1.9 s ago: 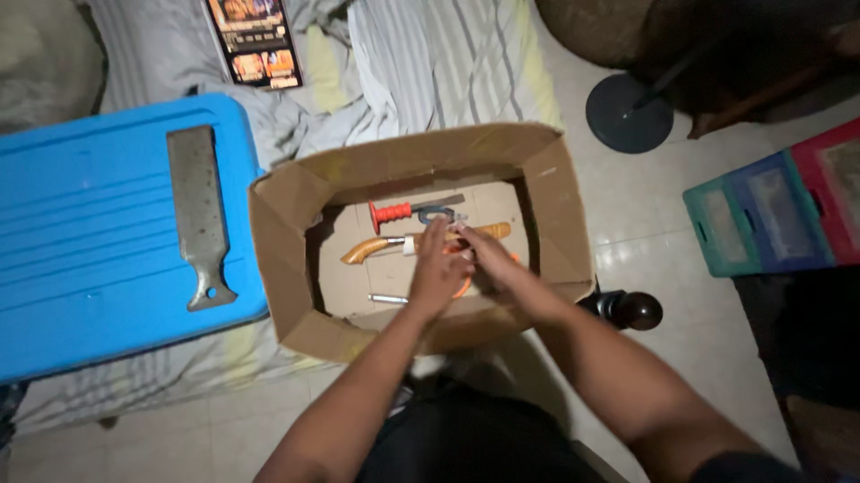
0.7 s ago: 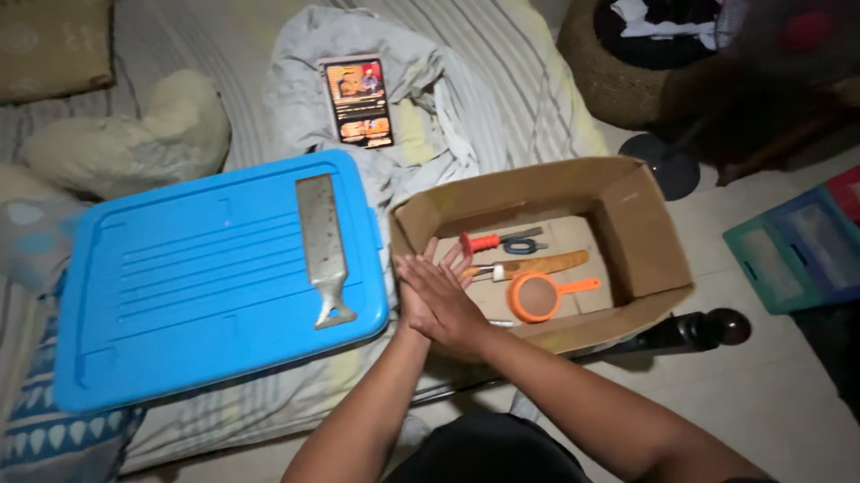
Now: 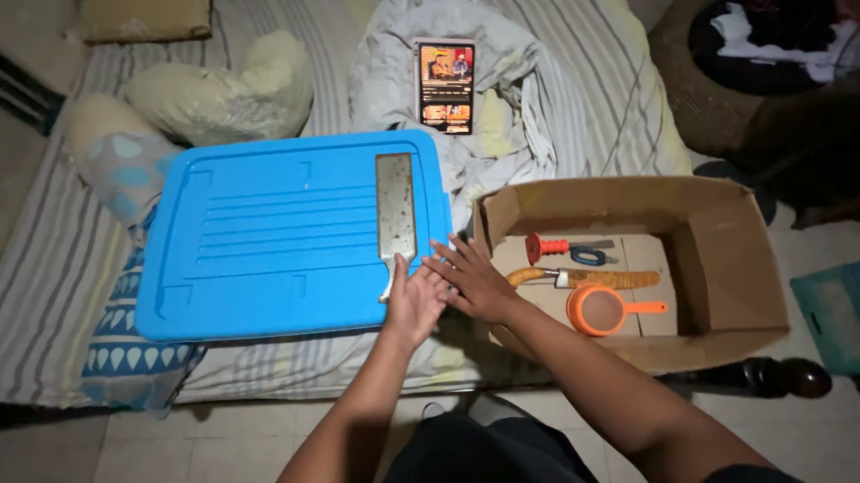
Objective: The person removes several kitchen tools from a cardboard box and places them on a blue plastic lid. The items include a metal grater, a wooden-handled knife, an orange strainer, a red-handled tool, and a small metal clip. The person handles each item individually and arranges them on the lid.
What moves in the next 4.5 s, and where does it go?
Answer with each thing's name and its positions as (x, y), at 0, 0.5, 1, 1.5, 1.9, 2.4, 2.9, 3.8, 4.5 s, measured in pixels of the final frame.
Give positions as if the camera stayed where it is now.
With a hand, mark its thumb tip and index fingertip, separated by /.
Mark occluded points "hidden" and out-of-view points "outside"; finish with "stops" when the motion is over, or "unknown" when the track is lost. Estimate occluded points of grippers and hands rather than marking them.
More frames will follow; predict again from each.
flat rusty metal blade with fishtail handle: (395, 223) (395, 223) (395, 223) (391, 206) (386, 213) (385, 271) (460, 349) (555, 365) (587, 287)
left hand: (393, 253)/(445, 249) (396, 237)/(420, 231) (369, 235)/(376, 233) (358, 220)/(373, 230) (348, 224)/(355, 221) (343, 276)/(381, 226) (419, 361)/(461, 321) (528, 400)/(567, 337) (540, 301)/(564, 244)
right hand: (438, 299)/(425, 256) (436, 254)/(428, 211) (410, 241)/(419, 223) (354, 222)/(399, 209) (352, 236)/(396, 221) (374, 311)/(403, 259) (456, 409)/(487, 344) (558, 410)/(581, 351) (596, 313)/(607, 256)

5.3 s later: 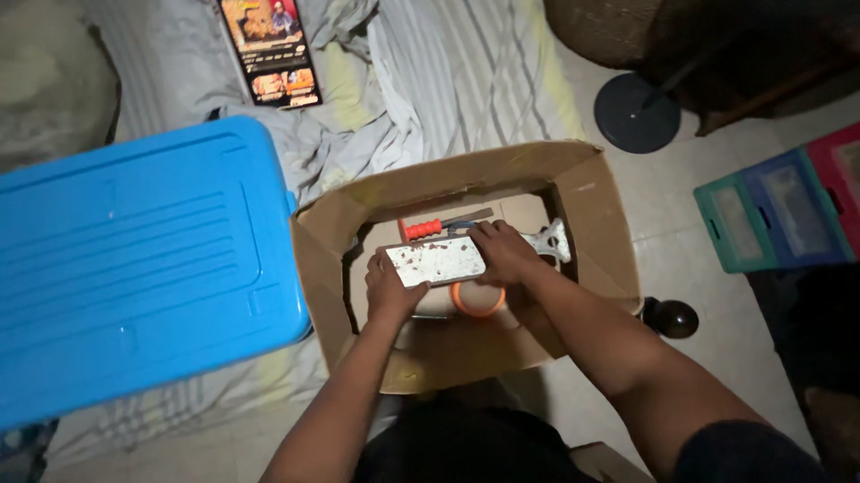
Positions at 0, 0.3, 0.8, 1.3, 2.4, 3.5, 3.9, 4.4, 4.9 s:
red-handled chisel: (442, 224) (442, 224) (442, 224) (442, 224) (442, 224) (442, 224) (439, 226) (443, 230) (431, 289)
left hand: (429, 285)/(380, 245) (421, 277)/(382, 258) (414, 273)/(396, 266) (433, 268)/(412, 246) (378, 262)/(446, 258) (420, 244)/(404, 249) (416, 239)/(398, 227) (416, 243)/(409, 231) (385, 313)/(386, 276)
right hand: (482, 284)/(470, 230) (484, 276)/(467, 232) (485, 273)/(461, 227) (455, 265)/(457, 230) (353, 348)/(359, 294) (442, 265)/(459, 260) (440, 227)/(434, 217) (439, 232)/(432, 223) (419, 309)/(403, 292)

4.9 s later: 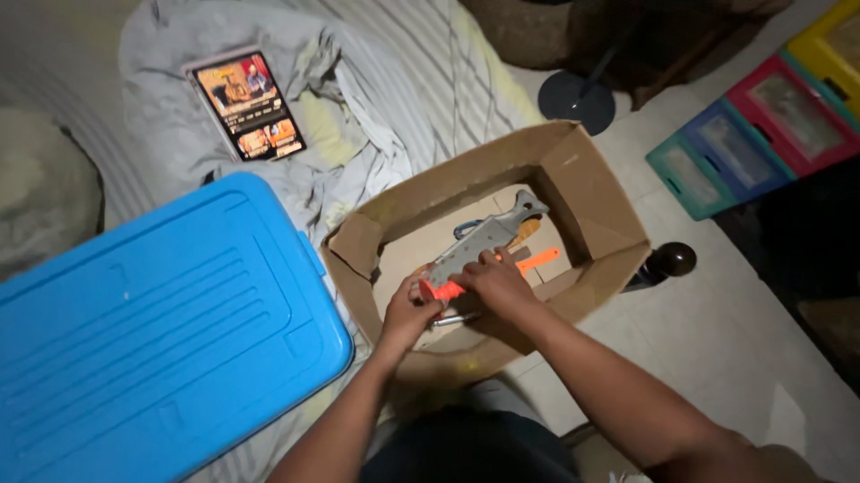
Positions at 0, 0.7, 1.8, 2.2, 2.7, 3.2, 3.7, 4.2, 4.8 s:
red-handled chisel: (464, 283) (485, 315) (466, 286) (451, 319) (461, 309) (403, 378) outside outside (142, 453)
left hand: (441, 303)/(429, 273) (436, 356)/(430, 326) (493, 294)/(479, 279) (479, 325)/(464, 309) (421, 365)/(401, 350) outside/(356, 475) outside outside outside
right hand: (472, 287)/(453, 277) (475, 332)/(465, 323) (524, 305)/(511, 278) (526, 300)/(505, 279) (525, 287)/(502, 273) (448, 358)/(425, 330) outside/(262, 473) outside (77, 428)/(93, 411)

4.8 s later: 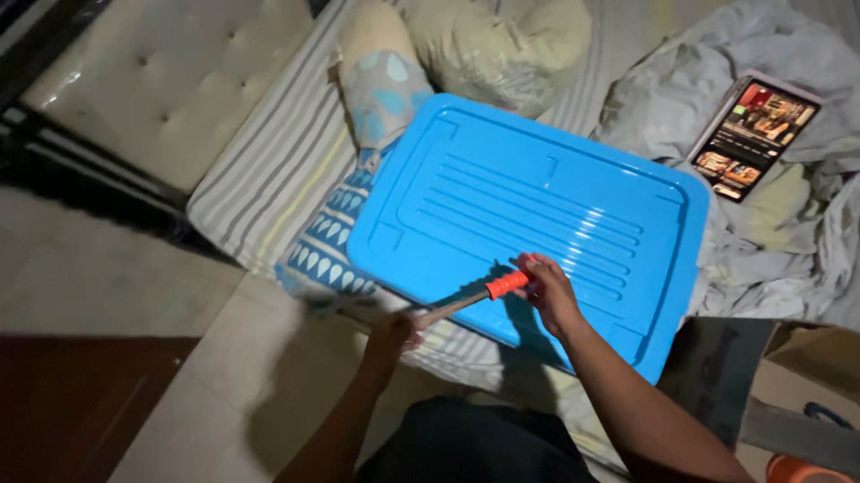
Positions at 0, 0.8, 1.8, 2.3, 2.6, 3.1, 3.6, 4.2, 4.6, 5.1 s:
red-handled chisel: (484, 293) (450, 219) (445, 211) (436, 198) (448, 194) stops
left hand: (409, 322)/(417, 323) (409, 266)/(412, 264) (405, 244)/(421, 222) (410, 239)/(423, 206) (488, 255)/(506, 208) (568, 328)/(586, 291) (597, 252)/(618, 251) (562, 351)/(592, 340) (574, 393)/(608, 391) outside
right hand: (533, 264)/(530, 256) (447, 165)/(458, 163) (441, 174)/(470, 160) (457, 214)/(465, 210) (511, 211)/(482, 206) (689, 266)/(637, 233) (601, 266)/(627, 240) (622, 340)/(637, 323) (593, 417)/(619, 393) outside

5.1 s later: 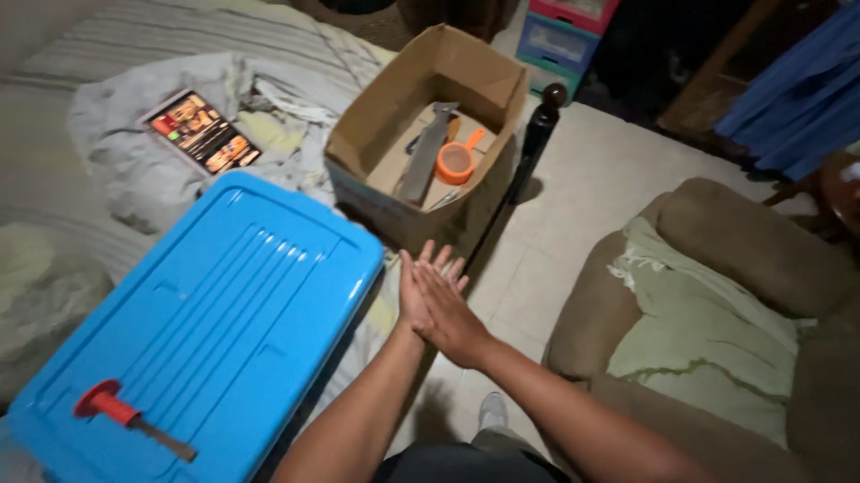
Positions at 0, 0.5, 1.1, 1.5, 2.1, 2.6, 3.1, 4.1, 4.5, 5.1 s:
flat rusty metal blade with fishtail handle: (426, 153) (426, 153) (426, 153) (426, 153) (426, 153) (426, 153) (429, 145) (448, 128) (425, 125) (430, 123)
left hand: (400, 254)/(429, 241) (516, 202)/(537, 199) (486, 157)/(519, 159) (428, 120)/(442, 122) (384, 104)/(400, 96) (451, 103)/(421, 72) (435, 149)/(415, 144) (439, 129)/(408, 100) (446, 111)/(429, 116) (448, 104)/(445, 106)
right hand: (413, 325)/(419, 270) (530, 241)/(526, 204) (528, 192)/(519, 157) (537, 94)/(515, 103) (491, 47)/(466, 68) (461, 90)/(441, 74) (452, 113)/(424, 107) (470, 95)/(438, 78) (464, 95)/(439, 69) (470, 78)/(461, 66)

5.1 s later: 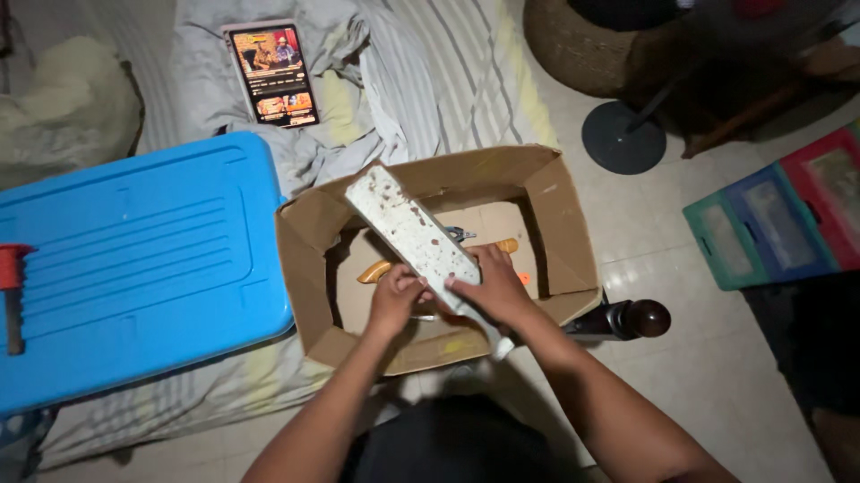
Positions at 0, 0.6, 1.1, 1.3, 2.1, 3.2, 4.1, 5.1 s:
flat rusty metal blade with fishtail handle: (433, 254) (393, 279) (345, 261) (341, 285) (399, 285) (359, 308) (181, 376) (130, 316)
left hand: (424, 279)/(423, 275) (337, 293)/(342, 284) (296, 279)/(329, 283) (259, 278)/(319, 288) (378, 300)/(394, 292) (299, 343)/(302, 317) (73, 443)/(72, 412) (17, 347)/(15, 322)
right hand: (450, 288)/(466, 256) (387, 307)/(389, 303) (275, 327)/(290, 313) (332, 306)/(333, 294) (375, 339)/(382, 322) (361, 342)/(361, 318) (123, 431)/(131, 409) (80, 331)/(82, 318)

